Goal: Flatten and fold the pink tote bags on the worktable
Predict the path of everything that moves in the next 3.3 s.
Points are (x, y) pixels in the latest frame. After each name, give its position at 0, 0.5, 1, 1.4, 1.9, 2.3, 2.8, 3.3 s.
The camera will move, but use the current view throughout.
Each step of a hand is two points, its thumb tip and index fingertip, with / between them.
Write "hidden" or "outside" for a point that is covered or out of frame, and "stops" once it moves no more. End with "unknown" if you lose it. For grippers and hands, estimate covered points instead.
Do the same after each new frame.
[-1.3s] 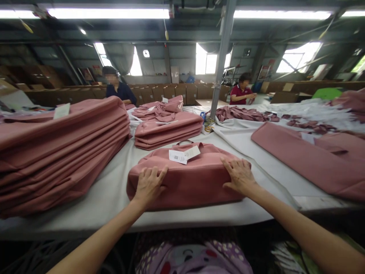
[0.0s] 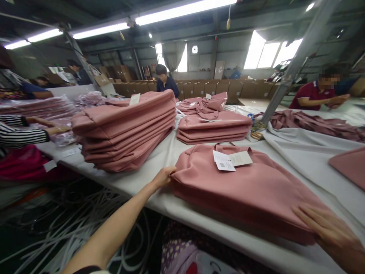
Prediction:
pink tote bag with tags: (237, 190) (232, 184) (227, 183) (239, 185) (237, 186) (228, 184) (214, 180) (217, 174)
left hand: (178, 175)/(176, 177) (195, 188)/(208, 170) (195, 185)/(214, 180) (183, 182)/(204, 178) (178, 196)/(197, 188) (226, 208)/(228, 190) (240, 219)/(250, 210) (238, 221)/(251, 212)
right hand: (316, 229)/(298, 213) (327, 222)/(307, 188) unknown

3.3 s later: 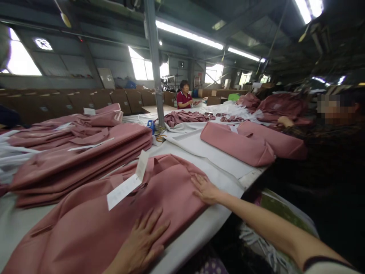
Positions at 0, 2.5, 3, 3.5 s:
pink tote bag with tags: (117, 221) (162, 189) (166, 186) (164, 186)
right hand: (193, 193)/(192, 180) (203, 186)/(200, 184) (203, 176)/(202, 182) (197, 175)/(197, 178)

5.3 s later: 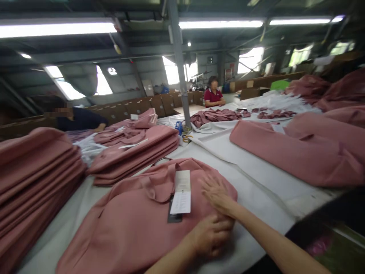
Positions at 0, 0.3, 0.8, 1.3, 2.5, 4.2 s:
pink tote bag with tags: (151, 217) (166, 214) (174, 216) (164, 221) (164, 246) (157, 205)
left hand: (225, 249)/(227, 241) (221, 233)/(225, 226) (100, 241)/(85, 234) (93, 245)/(67, 247) outside/(153, 251) (123, 219)/(132, 198)
right hand: (200, 193)/(192, 185) (208, 195)/(204, 185) (210, 188)/(219, 174) (210, 187)/(224, 174) (213, 237)/(206, 211) (192, 198)/(188, 193)

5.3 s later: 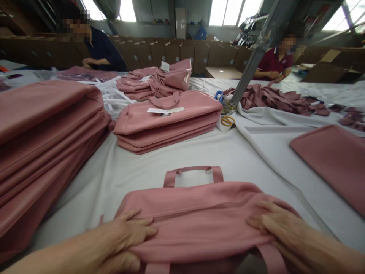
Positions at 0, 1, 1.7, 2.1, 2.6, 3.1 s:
pink tote bag with tags: (200, 228) (193, 227) (194, 224) (196, 214) (209, 212) (195, 216)
left hand: (145, 246)/(140, 240) (137, 198)/(130, 206) (158, 181)/(156, 185) (190, 182)/(188, 176) (208, 215)/(194, 207) (190, 200)/(186, 189)
right hand: (270, 232)/(257, 218) (252, 187)/(255, 197) (232, 175)/(233, 177) (214, 160)/(212, 156) (196, 179)/(193, 176) unknown

